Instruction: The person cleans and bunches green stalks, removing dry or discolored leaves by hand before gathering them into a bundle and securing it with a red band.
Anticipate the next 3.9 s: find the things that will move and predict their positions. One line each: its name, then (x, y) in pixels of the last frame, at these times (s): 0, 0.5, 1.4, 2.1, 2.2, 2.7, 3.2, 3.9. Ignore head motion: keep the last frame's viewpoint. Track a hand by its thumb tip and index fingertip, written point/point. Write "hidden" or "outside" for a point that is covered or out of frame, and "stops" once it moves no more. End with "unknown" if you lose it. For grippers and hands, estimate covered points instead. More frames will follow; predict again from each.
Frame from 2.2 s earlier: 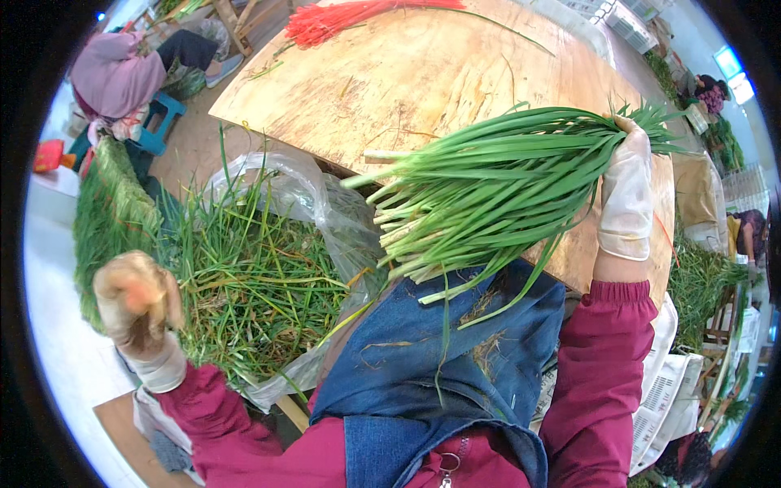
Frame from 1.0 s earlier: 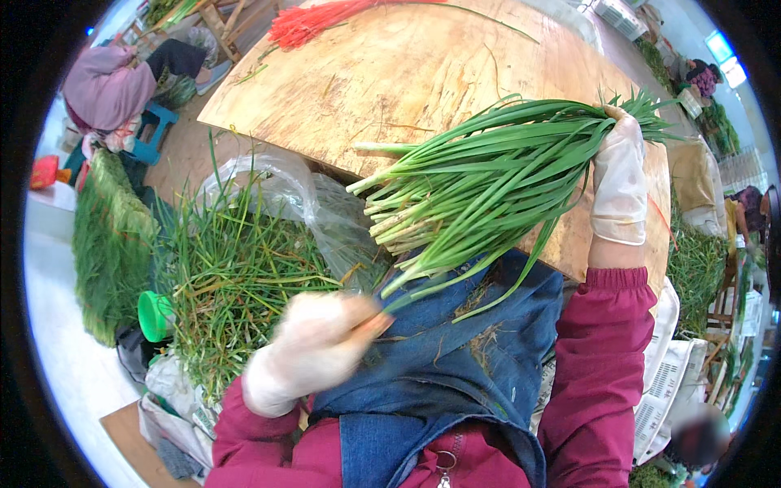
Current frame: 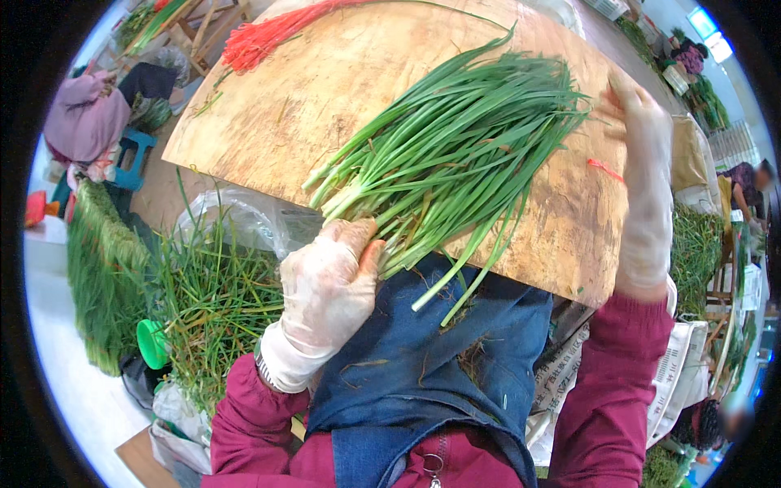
large bunch of green chives: (451, 152) (477, 168) stops
bunch of cleaned chives: hidden hidden (522, 265) (531, 270) (531, 270) (509, 238) (493, 237) (476, 231)
left hand: (372, 248)/(371, 230) (411, 262)/(412, 248) (435, 314)/(429, 302) (436, 308)/(430, 293) (451, 320)/(438, 293) (377, 333)/(371, 316) (285, 324)/(282, 324) (418, 248)/(415, 254)
right hand: (617, 75)/(607, 88) (467, 278)/(456, 283) (484, 289)/(459, 297) (497, 303)/(479, 309) (501, 302)/(477, 313) (476, 254)/(462, 270) (445, 247)/(440, 260) (437, 245)/(432, 267)

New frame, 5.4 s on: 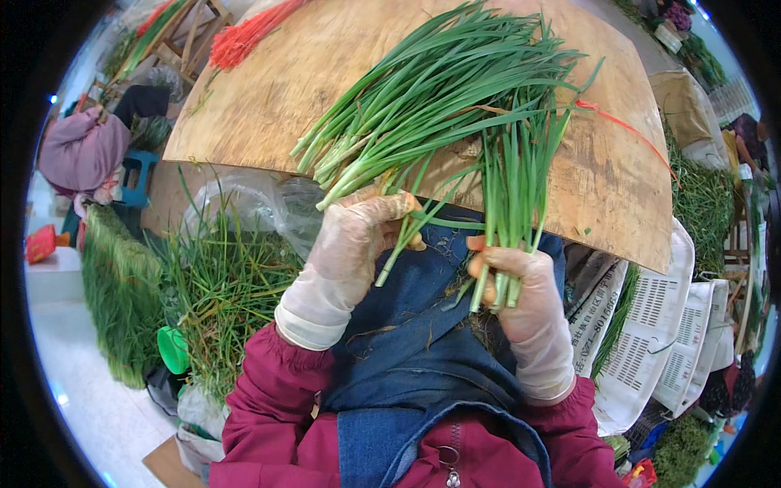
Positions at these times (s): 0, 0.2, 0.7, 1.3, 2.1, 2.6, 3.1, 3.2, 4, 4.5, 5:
bunch of cleaned chives: (515, 189) (543, 191) (565, 177) (541, 162) (488, 178) (513, 182) (521, 183) (523, 184) (525, 189) (532, 191) (540, 189)
few loose chive leaves: (409, 220) (402, 223) (241, 282) hidden hidden hidden hidden hidden hidden hidden hidden
left hand: (401, 194)/(414, 197) (389, 209)/(404, 207) (181, 314)/(190, 307) (513, 270)/(527, 267) (436, 279)/(431, 254) (473, 241)/(480, 223) (491, 256)/(488, 216) (496, 254)/(486, 217) (137, 330)/(148, 328) (410, 275)/(404, 242) (445, 183)/(440, 175)
right hand: (493, 250)/(475, 247) (552, 258)/(525, 247) (588, 235)/(544, 225) (562, 226)/(513, 222) (449, 240)/(449, 240) (495, 254)/(484, 252) (477, 266)/(486, 247) (478, 269)/(485, 252) (489, 273)/(488, 256) (504, 272)/(498, 253) (512, 274)/(503, 255)

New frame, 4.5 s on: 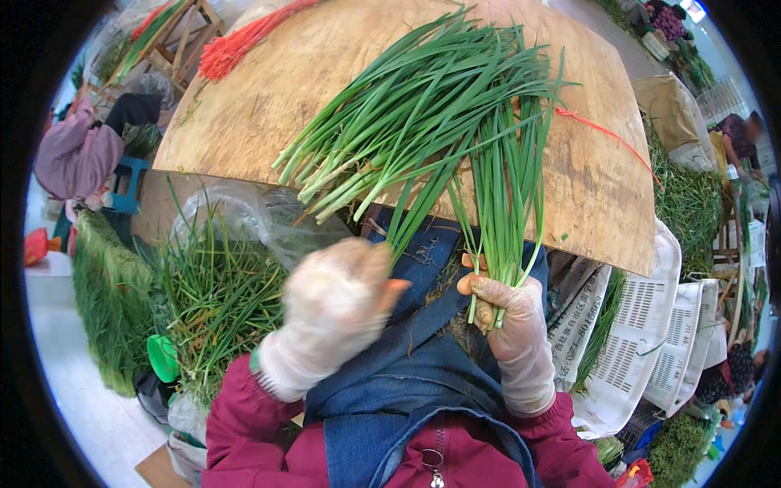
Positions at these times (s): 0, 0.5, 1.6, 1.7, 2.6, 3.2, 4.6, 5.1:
bunch of cleaned chives: (506, 198) (514, 196) (517, 203) (516, 204) (512, 204) (514, 204) (461, 154) (481, 155)
small handful of chives: hidden hidden hidden hidden hidden hidden (260, 287) (203, 249)
left hand: (385, 285)/(377, 252) (417, 193)/(412, 185) (472, 280)/(477, 254) (472, 277)/(477, 262) (378, 293)/(380, 255) (409, 179)/(412, 169) (195, 346)/(185, 342) (221, 304)/(227, 295)
right hand: (478, 281)/(473, 261) (486, 282)/(478, 263) (485, 291)/(481, 272) (486, 293)/(483, 272) (487, 282)/(472, 276) (521, 275)/(483, 273) (464, 239)/(433, 240) (482, 243)/(447, 240)

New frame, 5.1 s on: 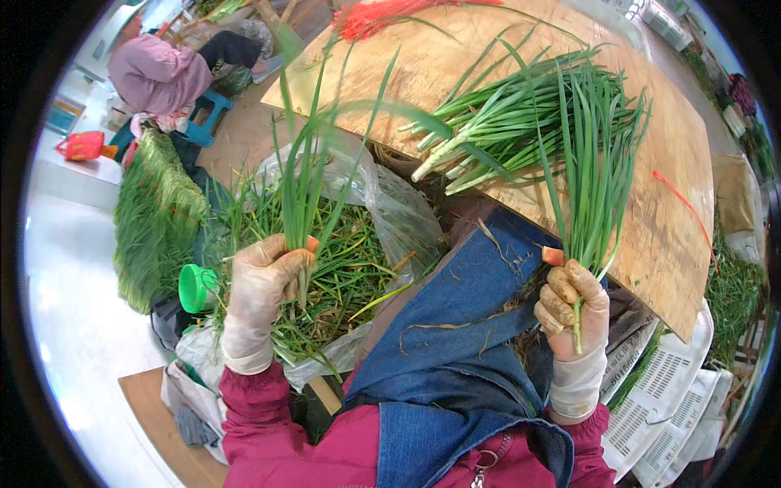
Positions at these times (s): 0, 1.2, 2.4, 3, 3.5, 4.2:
bunch of cleaned chives: (594, 189) (595, 207) (587, 174) (593, 181) (599, 173) (598, 163)
left hand: (306, 255)/(313, 248) (478, 262)/(484, 267) (480, 231)/(491, 191) (448, 162)/(455, 150) (448, 220)/(437, 194) (514, 234)/(512, 245)
right hand: (576, 264)/(549, 254) (546, 292)/(535, 269) (547, 260)/(534, 239) (562, 278)/(543, 247) (585, 244)/(571, 249) (536, 211)/(532, 214)

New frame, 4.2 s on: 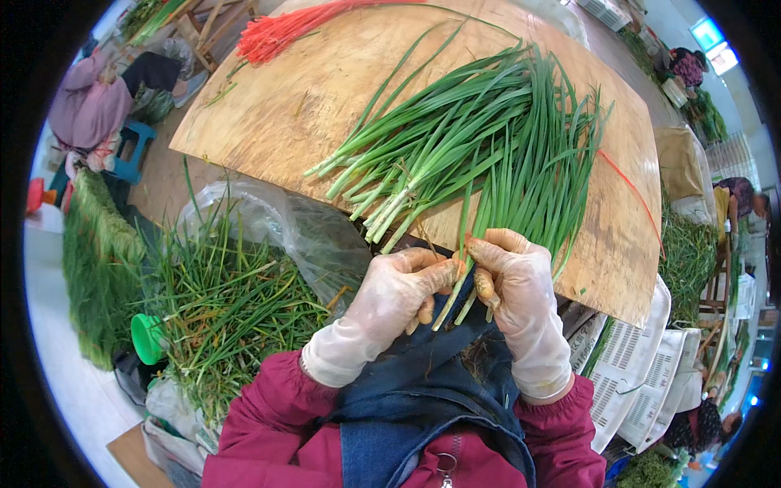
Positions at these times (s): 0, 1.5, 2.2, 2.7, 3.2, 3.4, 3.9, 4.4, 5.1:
thick green stalk: (464, 250) (435, 255) (455, 265) (465, 277) (665, 284) (738, 312) hidden hidden hidden
small handful of chives: hidden hidden hidden hidden hidden hidden (436, 187) (471, 213) (477, 215)
left hand: (451, 271)/(450, 279) (310, 293)/(318, 286) (432, 281)/(428, 275) (227, 263)/(243, 258) (220, 292)/(211, 269) (331, 234)/(317, 207) (369, 227)/(380, 236) (431, 278)/(423, 232) (389, 319)/(380, 311)
right hand: (473, 240)/(469, 241) (444, 255)/(435, 257) (451, 273)/(445, 266) (474, 268)/(464, 262) (660, 328)/(650, 310) (707, 346)/(701, 332) (537, 210)/(520, 222) (461, 184)/(459, 188) (481, 177)/(471, 177)

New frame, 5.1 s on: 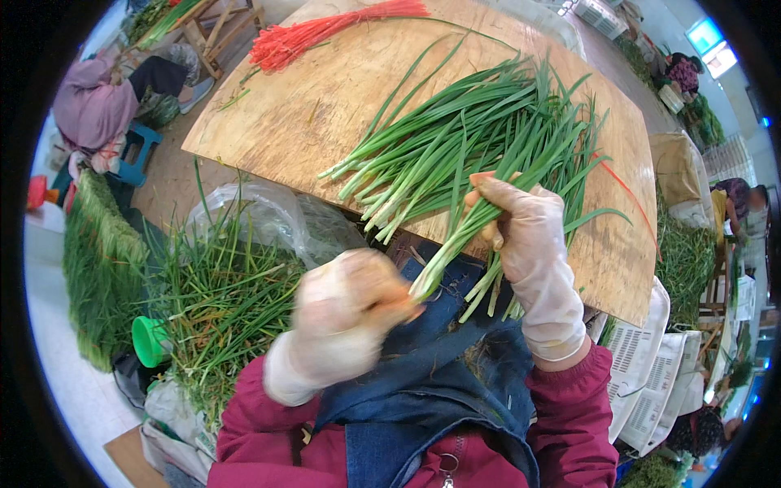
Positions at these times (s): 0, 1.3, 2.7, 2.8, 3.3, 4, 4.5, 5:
small handful of chives: (482, 213) (552, 236) (511, 246) (515, 246) (559, 235) hidden hidden hidden
small handful of chives: hidden hidden hidden hidden hidden (445, 173) (474, 195) (515, 224)
left hand: (401, 311)/(393, 303) (287, 345)/(287, 343) (471, 311)/(467, 305) (469, 302)/(465, 292) (216, 244)/(214, 244) (413, 217)/(401, 208) (457, 246)/(451, 244) (249, 303)/(252, 307)
right hand: (485, 180)/(475, 181) (570, 208)/(544, 195) (514, 254)/(487, 241) (514, 251)/(487, 239) (560, 215)/(539, 206) (486, 201)/(477, 214) (468, 209)/(468, 210) (537, 211)/(526, 206)

